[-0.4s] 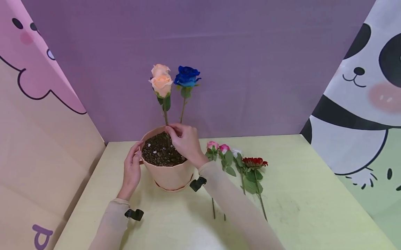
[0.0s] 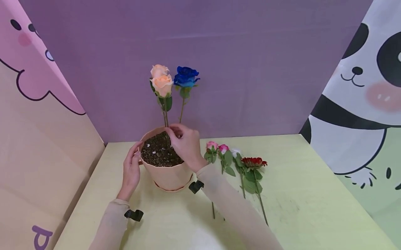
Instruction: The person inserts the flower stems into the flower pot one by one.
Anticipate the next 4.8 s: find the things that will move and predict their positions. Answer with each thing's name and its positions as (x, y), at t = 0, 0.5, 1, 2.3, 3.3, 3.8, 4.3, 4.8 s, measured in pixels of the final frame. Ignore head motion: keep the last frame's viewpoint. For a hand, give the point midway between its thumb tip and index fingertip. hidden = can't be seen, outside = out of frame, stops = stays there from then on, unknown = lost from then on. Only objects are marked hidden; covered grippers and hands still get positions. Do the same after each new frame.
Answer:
right hand: (176, 128) (179, 127) (186, 131) (219, 143) (234, 152) (244, 158) (254, 165) (260, 175)

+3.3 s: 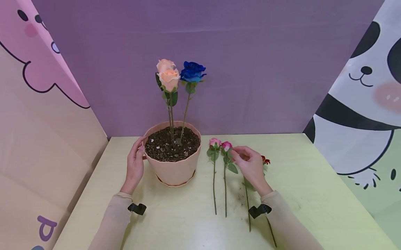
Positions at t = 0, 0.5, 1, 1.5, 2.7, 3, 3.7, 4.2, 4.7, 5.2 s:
red sunflower: (261, 185) (261, 185) (261, 185) (261, 185) (259, 188) (258, 186) (260, 176) (269, 163) (271, 153) (279, 138)
right hand: (237, 150) (247, 156) (257, 163) (262, 173) (265, 194) (266, 192) (269, 180) (274, 169) (269, 162) (267, 149)

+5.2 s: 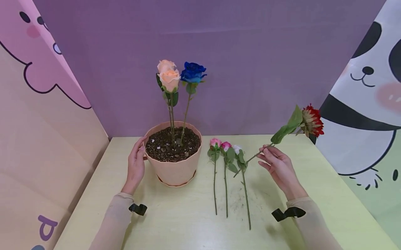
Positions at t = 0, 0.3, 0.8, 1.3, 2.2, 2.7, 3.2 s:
red sunflower: (279, 138) (277, 131) (267, 122) (262, 108) (222, 106) (202, 112) (183, 113)
right hand: (268, 149) (264, 144) (256, 133) (248, 121) (214, 122) (200, 125) (189, 126)

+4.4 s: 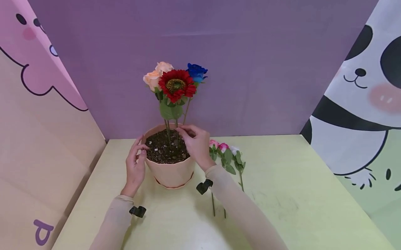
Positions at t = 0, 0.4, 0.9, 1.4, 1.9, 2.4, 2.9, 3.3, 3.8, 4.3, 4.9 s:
right hand: (186, 128) (191, 127) (198, 128) (206, 133) (214, 138) (229, 141) (238, 146) (244, 152) (250, 165) (248, 172) (247, 177)

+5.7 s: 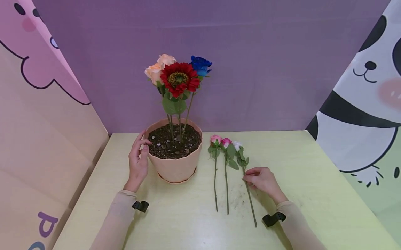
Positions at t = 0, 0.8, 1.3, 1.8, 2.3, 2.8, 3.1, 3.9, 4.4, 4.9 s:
white rose: (246, 179) (246, 169) (243, 161) (242, 151) (243, 142) (239, 130) (234, 121) (233, 96) (230, 86) (204, 100)
right hand: (250, 174) (251, 166) (250, 159) (247, 151) (247, 144) (242, 137) (239, 130) (233, 106) (227, 99) (208, 110)

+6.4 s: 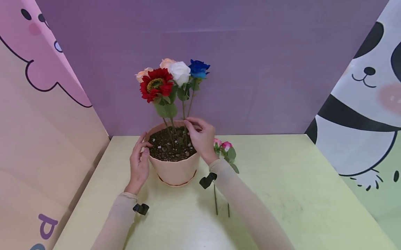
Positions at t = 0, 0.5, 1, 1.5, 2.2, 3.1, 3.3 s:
deep pink rose: (227, 158) (227, 158) (227, 158) (227, 158) (227, 158) (225, 180) (225, 180)
right hand: (194, 121) (201, 118) (223, 121) (227, 138) (230, 161) (232, 169) (232, 169)

